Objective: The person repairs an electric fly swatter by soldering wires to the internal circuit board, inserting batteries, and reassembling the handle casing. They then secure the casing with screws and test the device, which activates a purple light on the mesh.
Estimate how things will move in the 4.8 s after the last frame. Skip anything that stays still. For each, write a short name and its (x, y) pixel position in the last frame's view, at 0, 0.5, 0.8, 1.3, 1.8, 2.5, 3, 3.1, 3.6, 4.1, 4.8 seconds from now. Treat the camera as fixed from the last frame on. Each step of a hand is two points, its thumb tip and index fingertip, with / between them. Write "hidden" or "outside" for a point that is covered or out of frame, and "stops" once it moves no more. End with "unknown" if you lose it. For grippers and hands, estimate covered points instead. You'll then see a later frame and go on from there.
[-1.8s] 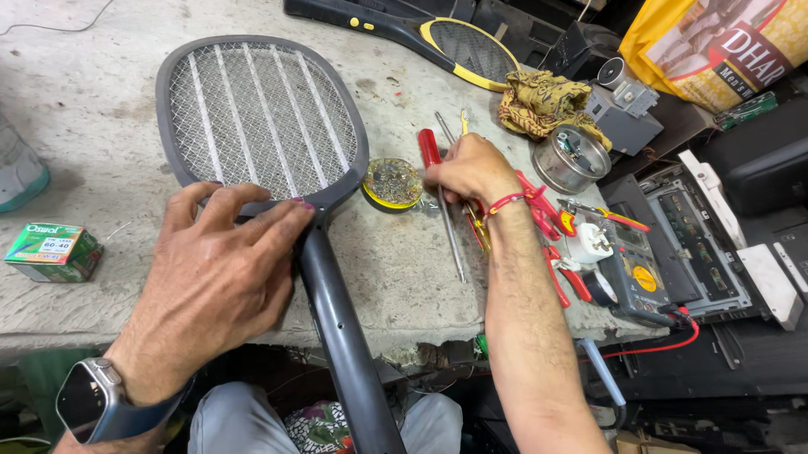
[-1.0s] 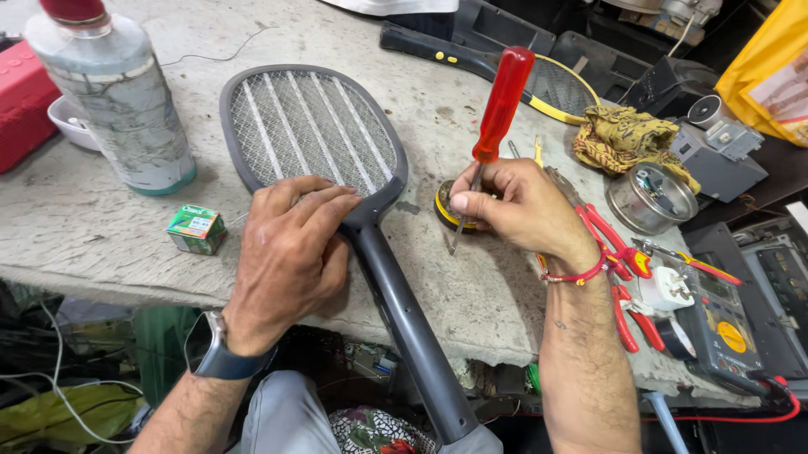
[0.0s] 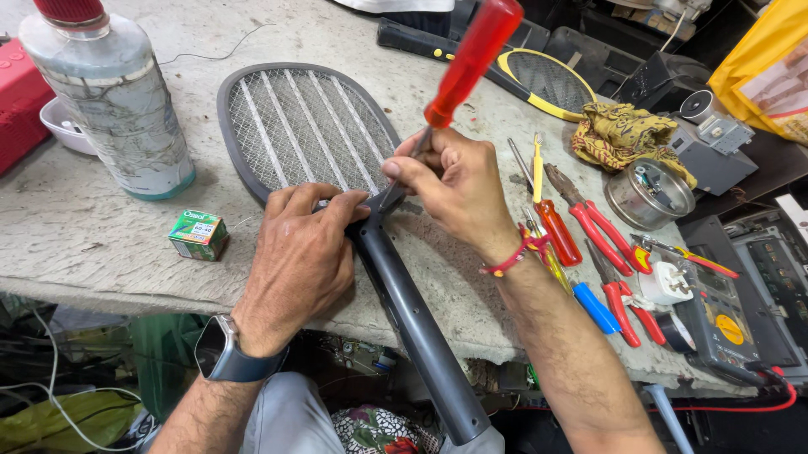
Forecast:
long screwdriver with translucent red handle: (436, 121) (438, 120) (431, 123) (465, 94) (428, 116) (402, 116) (398, 124) (389, 123) (393, 130) (377, 132) (550, 152)
left hand: (335, 236)/(361, 196) (336, 233)/(359, 186) (333, 233)/(355, 187) (322, 232)/(342, 169) (316, 231)/(332, 167) (315, 229)/(327, 160) (316, 230)/(325, 161) (317, 230)/(327, 161) (314, 230)/(329, 168) (317, 231)/(320, 159) (318, 226)/(325, 159)
right hand: (389, 161)/(398, 161) (393, 161)/(397, 152) (393, 169)/(401, 164) (399, 151)/(407, 142) (373, 167)/(383, 158) (360, 168)/(362, 153) (358, 170)/(362, 157) (356, 166)/(362, 156) (347, 174)/(350, 169) (347, 175)/(353, 167) (513, 173)/(515, 172)

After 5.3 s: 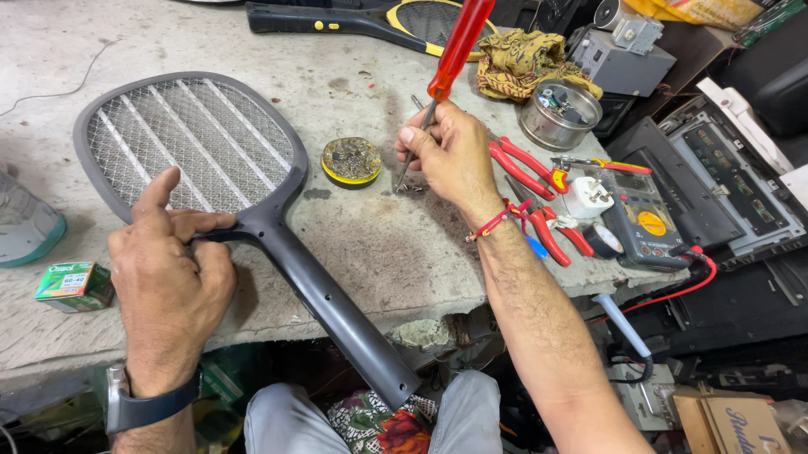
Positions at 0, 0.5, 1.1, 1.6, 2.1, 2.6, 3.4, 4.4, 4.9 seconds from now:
long screwdriver with translucent red handle: (437, 95) (381, 90) (359, 106) (366, 134) (371, 137) (374, 140) (355, 116) (281, 116) (283, 115)
small metal screw: hidden (292, 222) (256, 233) (247, 229) (248, 228) (247, 230) (282, 221) hidden hidden
left hand: (202, 244)/(177, 179) (275, 259)/(255, 205) (268, 245)/(256, 235) (259, 240)/(253, 231) (261, 241)/(250, 232) (260, 241)/(248, 233) (240, 251)/(229, 180) (222, 254)/(218, 178) (226, 254)/(223, 179)
right hand: (406, 127)/(411, 126) (345, 129)/(345, 130) (312, 153)/(313, 145) (309, 177)/(304, 164) (313, 179)/(309, 169) (313, 180)/(312, 171) (313, 157)/(312, 151) (253, 169)/(252, 159) (264, 175)/(279, 162)

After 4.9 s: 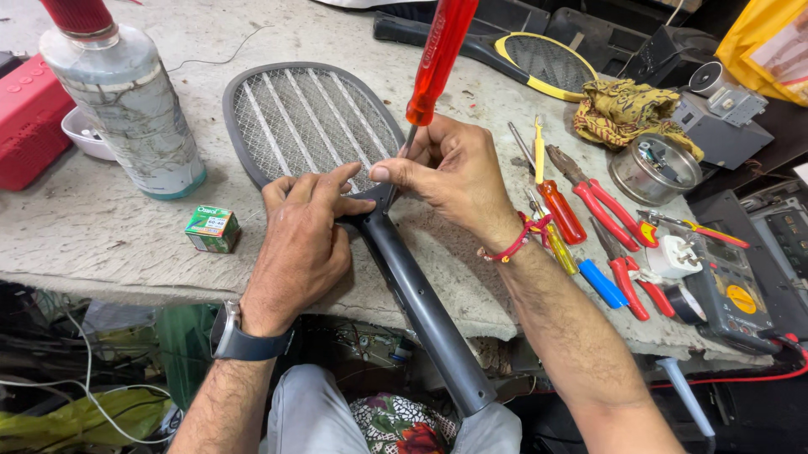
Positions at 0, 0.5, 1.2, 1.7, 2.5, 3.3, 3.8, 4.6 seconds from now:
long screwdriver with translucent red handle: (418, 119) (421, 127) (588, 114) (583, 130) (503, 146) (464, 118) (407, 113) (418, 115)
small metal screw: hidden hidden (486, 188) (474, 203) (368, 214) (368, 221) hidden hidden
left hand: (335, 230)/(355, 163) (333, 232)/(354, 167) (334, 230)/(351, 157) (377, 232)/(367, 181) (375, 229)/(360, 219) (329, 195)/(328, 162) (327, 199)/(317, 156) (327, 198)/(303, 146)
right hand: (386, 168)/(399, 159) (390, 171)/(380, 153) (523, 140)/(528, 140) (516, 152)/(523, 152) (428, 172)/(432, 165) (405, 159)/(408, 151) (364, 172)/(377, 164) (373, 169)/(376, 160)

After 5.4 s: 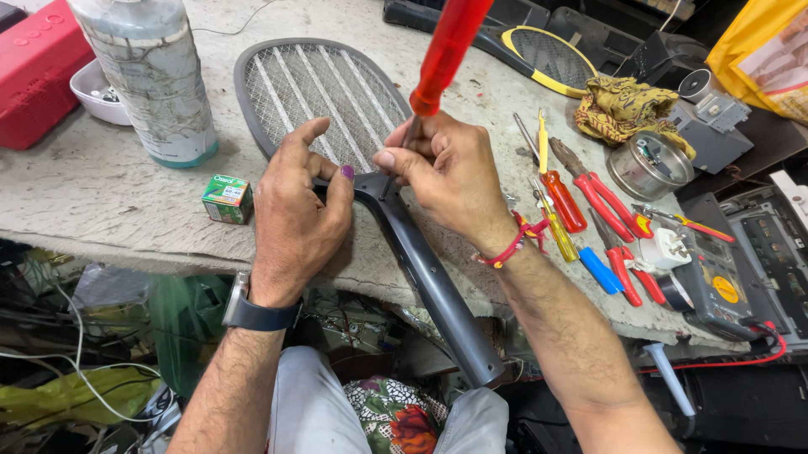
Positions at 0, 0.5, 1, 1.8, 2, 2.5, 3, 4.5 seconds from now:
long screwdriver with translucent red handle: (423, 107) (405, 113) (605, 129) (615, 132) (613, 131) (615, 145) (612, 149) (593, 179)
small metal screw: hidden hidden hidden (461, 184) (453, 178) (455, 181) (454, 181) (457, 259)
left hand: (344, 175)/(320, 121) (338, 173)/(313, 125) (346, 176)/(328, 136) (468, 213)/(457, 175) (450, 188)/(454, 170) (450, 188)/(454, 176) (448, 189)/(451, 178) (446, 170)/(441, 167)
right hand: (380, 154)/(389, 149) (376, 155)/(382, 155) (551, 146)/(555, 147) (545, 144)/(546, 139) (542, 144)/(543, 138) (545, 150)/(545, 146) (542, 155)/(543, 149) (519, 213)/(520, 203)

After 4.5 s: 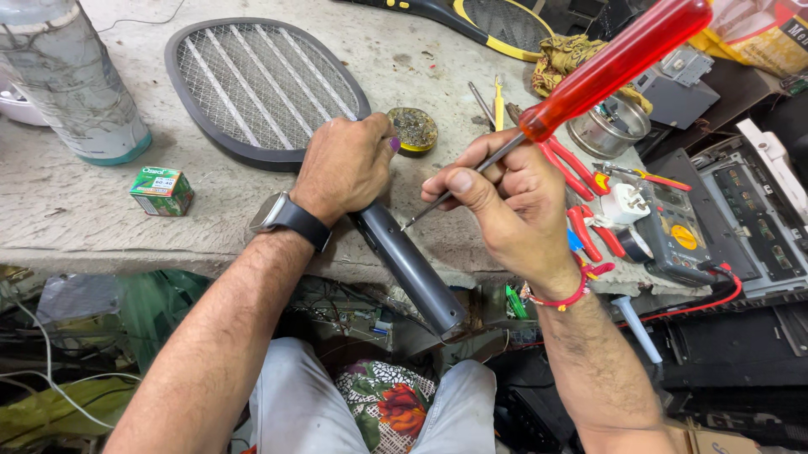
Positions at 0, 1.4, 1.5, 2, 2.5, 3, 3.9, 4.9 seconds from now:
dark gray electric fly swatter: (328, 158) (328, 158) (328, 158) (328, 158) (328, 158) (328, 158) (328, 158) (324, 126)
long screwdriver with translucent red handle: (529, 130) (461, 135) (468, 130) (451, 114) (443, 113) (590, 133) (604, 200) (578, 179)
small metal screw: hidden hidden hidden hidden hidden hidden (424, 197) (444, 250)
left hand: (394, 141)/(389, 137) (391, 145)/(383, 143) (382, 146)/(384, 141) (388, 135)/(379, 134) (390, 129)/(382, 127) (376, 100)/(379, 98) (415, 200)/(420, 190) (433, 279)/(429, 241)
right hand: (459, 174)/(461, 164) (404, 178)/(418, 170) (412, 178)/(416, 166) (408, 165)/(411, 155) (395, 165)/(406, 161) (507, 152)/(508, 150) (519, 192)/(526, 185) (496, 211)/(498, 206)

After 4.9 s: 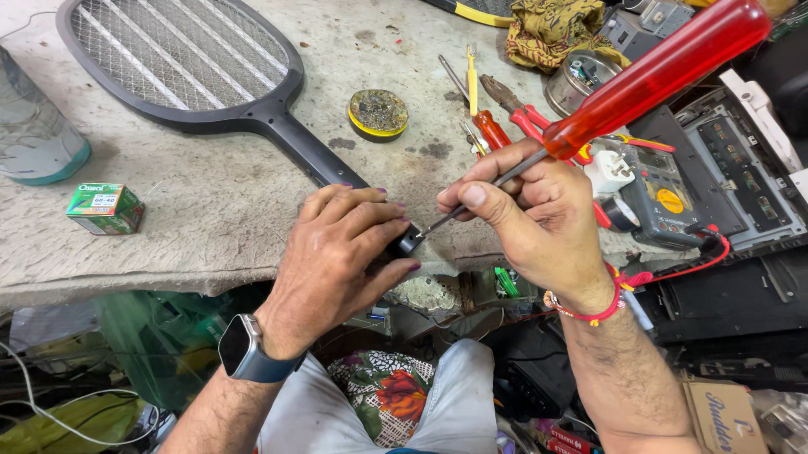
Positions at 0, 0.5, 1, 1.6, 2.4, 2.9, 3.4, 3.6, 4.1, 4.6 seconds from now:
dark gray electric fly swatter: (260, 111) (256, 107) (246, 110) (234, 108) (141, 112) (196, 109) (259, 143) (317, 137) (264, 165) (192, 203)
long screwdriver with translucent red handle: (555, 145) (476, 147) (480, 154) (470, 139) (483, 125) (465, 149) (669, 64) (594, 137) (542, 136) (535, 121)
left hand: (412, 267)/(404, 226) (407, 260)/(403, 222) (410, 259)/(403, 225) (412, 259)/(403, 225) (420, 241)/(395, 231) (422, 243)/(404, 232) (395, 293)/(386, 281) (373, 262)/(337, 246) (272, 285)/(226, 265) (295, 352)/(294, 295)
right hand: (470, 188)/(472, 182) (420, 203)/(420, 196) (417, 195)/(423, 184) (428, 194)/(433, 181) (500, 66)/(480, 23) (486, 84)/(510, 7) (794, 18)/outside (692, 35)/(669, 27) (640, 83)/(609, 75) (612, 93)/(580, 106)

